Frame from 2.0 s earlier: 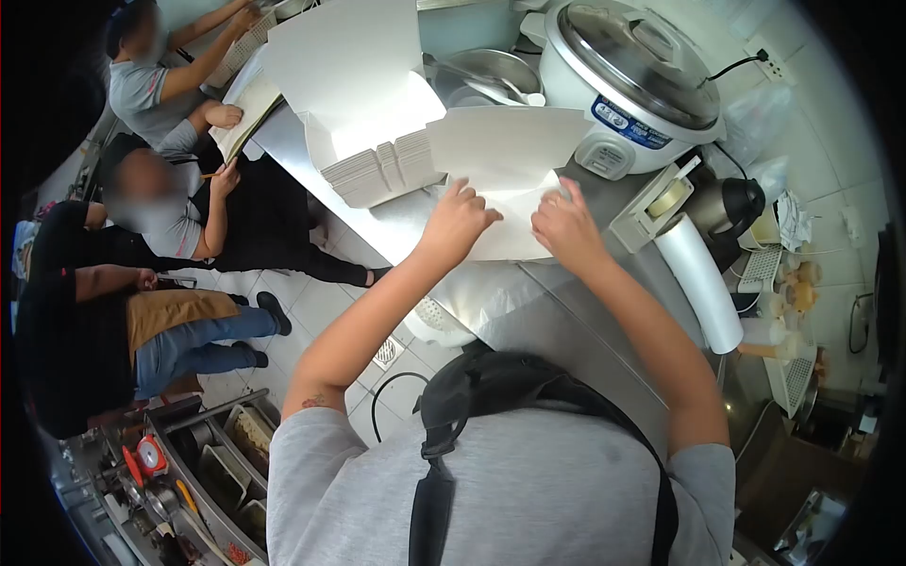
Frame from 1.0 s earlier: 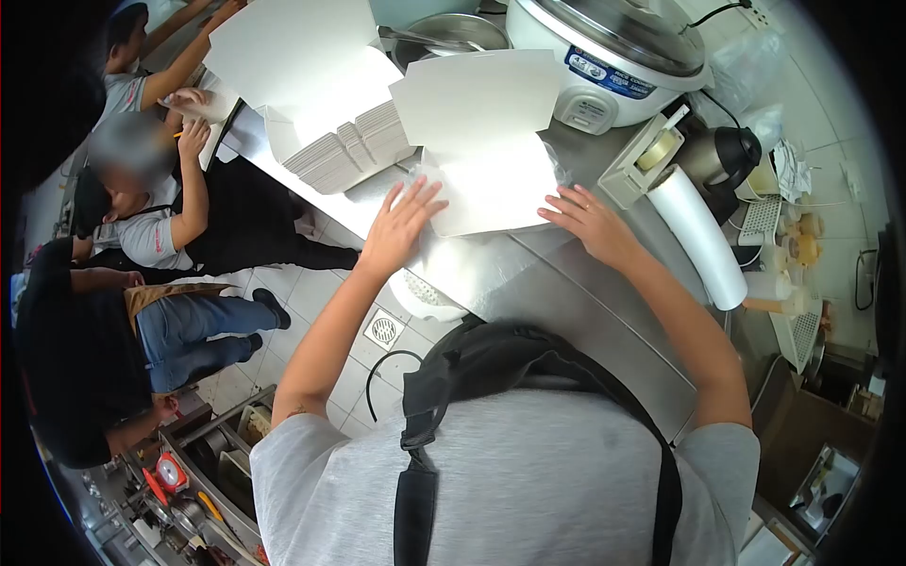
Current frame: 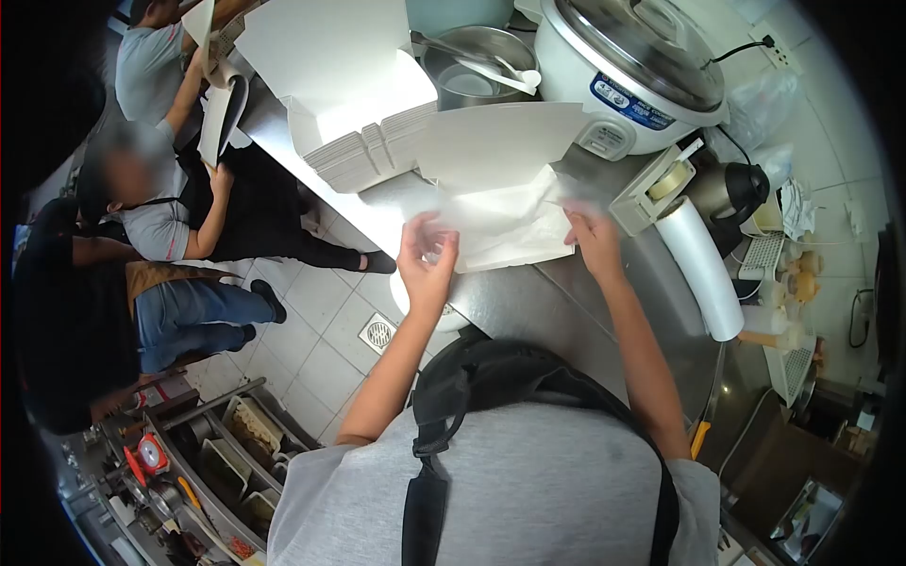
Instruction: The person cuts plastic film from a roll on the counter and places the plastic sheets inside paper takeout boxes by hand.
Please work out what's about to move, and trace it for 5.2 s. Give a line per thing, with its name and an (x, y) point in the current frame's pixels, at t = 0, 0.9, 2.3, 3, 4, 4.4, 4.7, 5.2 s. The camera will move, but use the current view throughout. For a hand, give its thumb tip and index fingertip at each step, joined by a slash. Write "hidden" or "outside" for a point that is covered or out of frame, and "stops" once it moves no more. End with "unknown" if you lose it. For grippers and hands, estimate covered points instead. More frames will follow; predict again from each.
white paper takeout box: (501, 191) (501, 191) (508, 216) (522, 255) outside outside outside outside
clear plastic sheet: (501, 219) (501, 226) (521, 252) (519, 284) outside (643, 564) (647, 564) hidden
left hand: (438, 227)/(441, 220) (449, 253)/(411, 226) (510, 284)/(496, 238) (473, 309)/(483, 281) (619, 551)/(627, 560) (623, 529)/(633, 535) (614, 521)/(625, 525) (591, 422)/(612, 415)
right hand: (571, 213)/(563, 210) (581, 212)/(580, 213) (520, 265)/(511, 236) (520, 351)/(504, 306) outside (625, 565)/(630, 557) (642, 563)/(646, 556) (689, 546)/(696, 542)

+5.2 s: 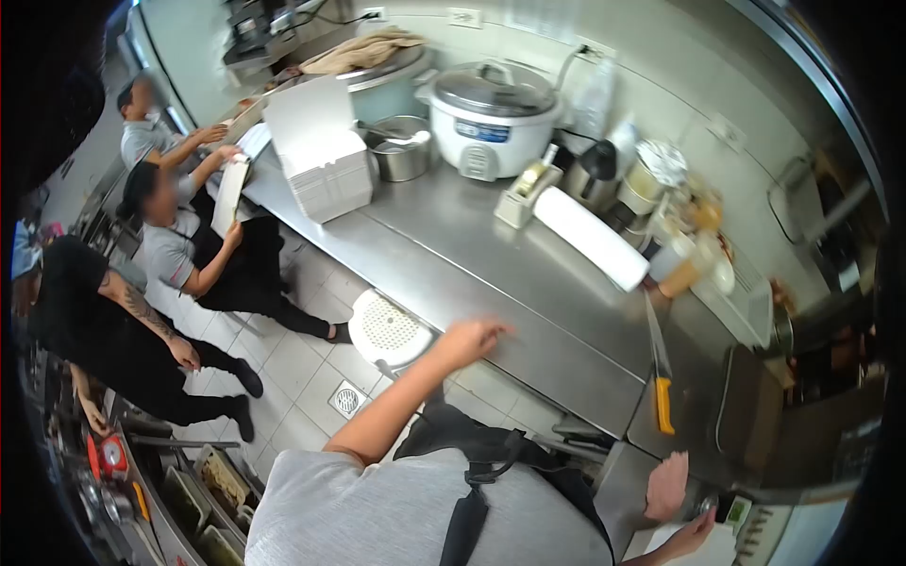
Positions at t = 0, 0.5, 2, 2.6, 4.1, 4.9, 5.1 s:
white paper takeout box: (317, 139) (318, 138) (422, 125) (414, 187) (412, 173) stops
small piece of clear tape: hidden hidden hidden hidden (518, 203) (442, 210) (431, 216)
left hand: (492, 340)/(510, 330) (333, 164)/(326, 156) (384, 177)/(399, 166) (406, 231)/(412, 226) (423, 252)/(434, 239) (441, 210)/(447, 206) (427, 213)/(431, 214)
right hand: (709, 512)/(717, 506) (468, 263)/(466, 258) (322, 367)/(324, 365) (530, 212)/(532, 216) (521, 202)/(516, 206) (451, 214)/(446, 211) (438, 222)/(435, 217)

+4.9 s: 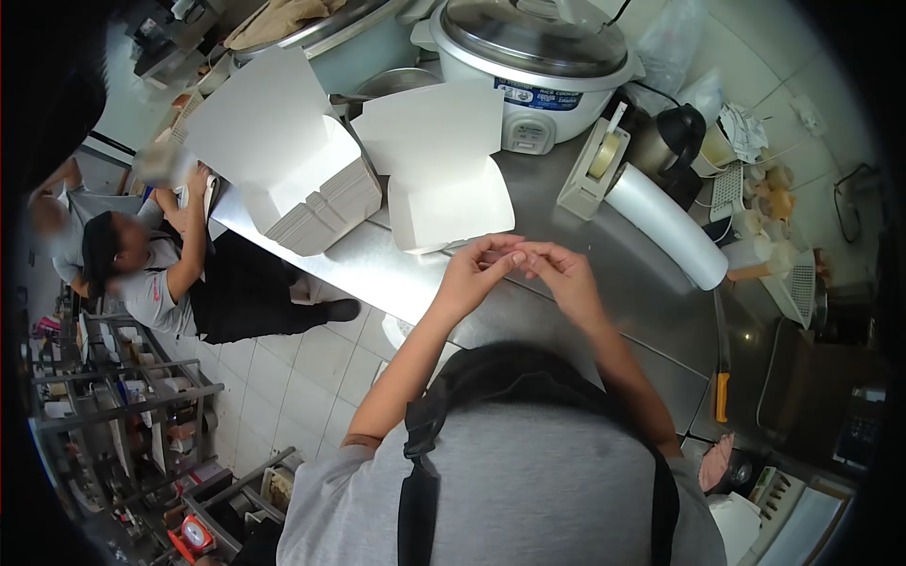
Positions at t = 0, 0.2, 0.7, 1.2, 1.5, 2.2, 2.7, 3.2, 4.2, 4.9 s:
small piece of clear tape: (515, 252) (501, 264) (480, 274) (476, 278) (474, 279) (491, 265) (468, 287) (460, 259) (461, 270) (464, 274)
left hand: (518, 258)/(519, 242) (496, 263)/(499, 258) (468, 271)/(466, 264) (460, 277)/(461, 269) (465, 280)/(464, 268) (464, 308)/(481, 270) (462, 301)/(460, 278) (444, 261)/(440, 251) (454, 306)/(452, 278) (452, 307)/(453, 280)
right hand: (529, 258)/(518, 247) (515, 276)/(504, 259) (498, 276)/(483, 268) (489, 285)/(475, 277) (491, 278)/(479, 274) (505, 268)/(498, 272) (479, 300)/(466, 254) (478, 262)/(463, 252) (472, 272)/(473, 276) (493, 266)/(496, 266)

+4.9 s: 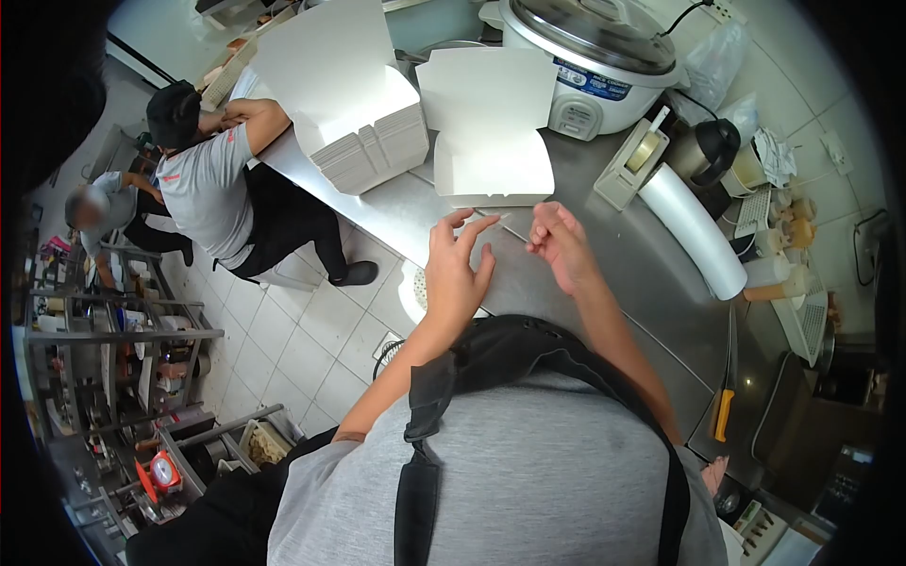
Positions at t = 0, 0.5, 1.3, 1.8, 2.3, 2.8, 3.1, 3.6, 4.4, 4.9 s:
small piece of clear tape: (505, 216) (498, 201) (494, 177) hidden hidden hidden hidden hidden hidden hidden
roll of plastic film: (695, 231) (695, 231) (695, 231) (695, 231) (695, 231) (695, 230) (693, 231) (696, 234) (694, 229) (721, 239)
left hand: (488, 248)/(494, 219) (486, 234)/(480, 199) (464, 205)/(468, 199) (459, 206)/(461, 189) (636, 238)/(636, 233) (652, 201)/(648, 206) (653, 200)/(649, 208) (648, 213)/(646, 221) (652, 203)/(651, 212) (645, 261)/(645, 265)
right hand: (535, 212)/(536, 216) (512, 203)/(515, 195) (491, 177)/(499, 176) (539, 176)/(536, 168) (712, 311)/(714, 304) (713, 289)/(716, 289) (712, 286)/(716, 286) (734, 297)/(734, 298) (728, 289)/(726, 288) (745, 345)/(743, 348)

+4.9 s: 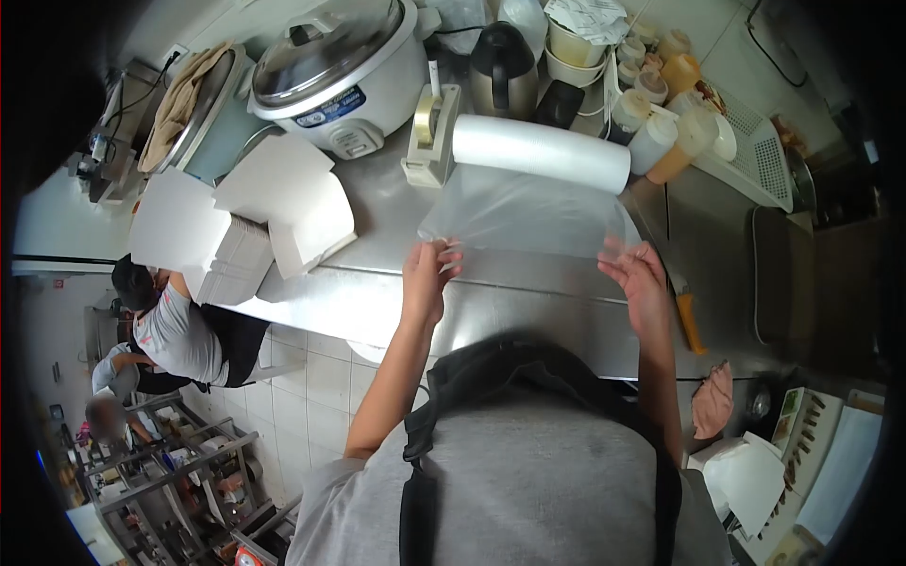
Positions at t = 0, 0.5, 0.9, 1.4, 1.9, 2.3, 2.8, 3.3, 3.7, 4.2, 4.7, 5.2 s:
roll of plastic film: (541, 151) (543, 191) (535, 216) (537, 208) (537, 182) (536, 176) (535, 156) stops
yellow-handled knife: (682, 294) (682, 294) (682, 294) (682, 294) (682, 294) (682, 294) (682, 294) (682, 294) (682, 294) (678, 292) (701, 296) (640, 254)
left hand: (437, 241)/(448, 241) (443, 359)/(453, 358) (439, 402)/(450, 401) (449, 398)/(458, 397) (456, 360)/(463, 362) (453, 341)/(451, 342) (458, 310)/(446, 320) (450, 213)/(445, 205) (406, 264)/(395, 268) (460, 240)/(446, 208) (397, 403)/(383, 399) (463, 249)/(449, 249)
right hand: (628, 256)/(627, 260) (616, 372)/(616, 376) (584, 414)/(585, 417) (571, 407)/(572, 409) (572, 370)/(571, 372) (595, 381)/(593, 381) (638, 379)/(631, 376) (667, 289)/(677, 252) (673, 287)/(683, 252) (677, 297)/(697, 264) (691, 306)/(699, 296) (642, 258)/(645, 249)

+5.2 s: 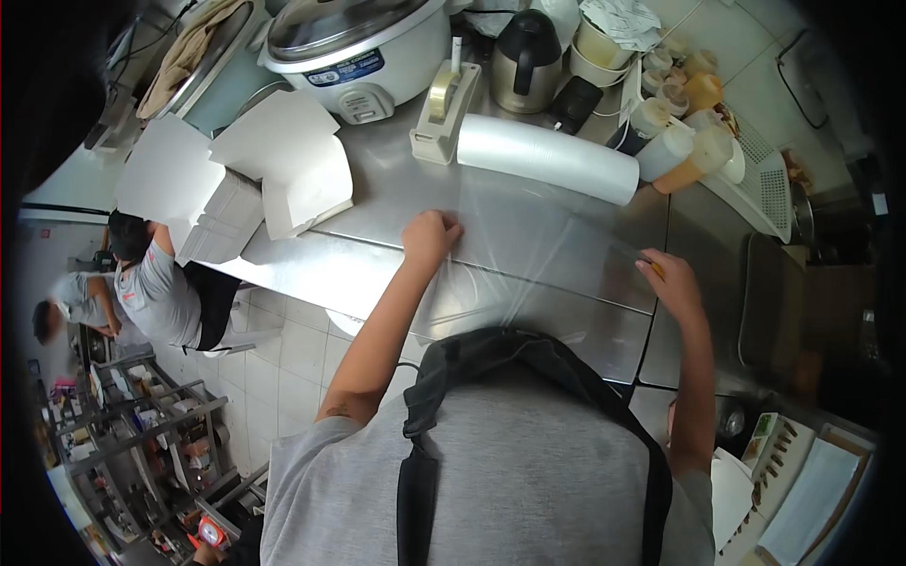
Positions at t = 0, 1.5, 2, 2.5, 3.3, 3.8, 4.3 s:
yellow-handled knife: (640, 259) (594, 186) (599, 182) (596, 182) (592, 182) (584, 175) (574, 174)
left hand: (462, 229)/(447, 228) (560, 299)/(583, 270) (580, 254)/(588, 217) (470, 184)/(455, 175) (465, 191)/(464, 182) (463, 192)/(464, 176) (467, 193)/(463, 175)
right hand: (642, 263)/(645, 255) (591, 186)/(593, 181) (594, 183)/(597, 180) (597, 182)/(600, 180) (593, 185)/(596, 181) (584, 180)/(590, 178) (577, 183)/(586, 180)

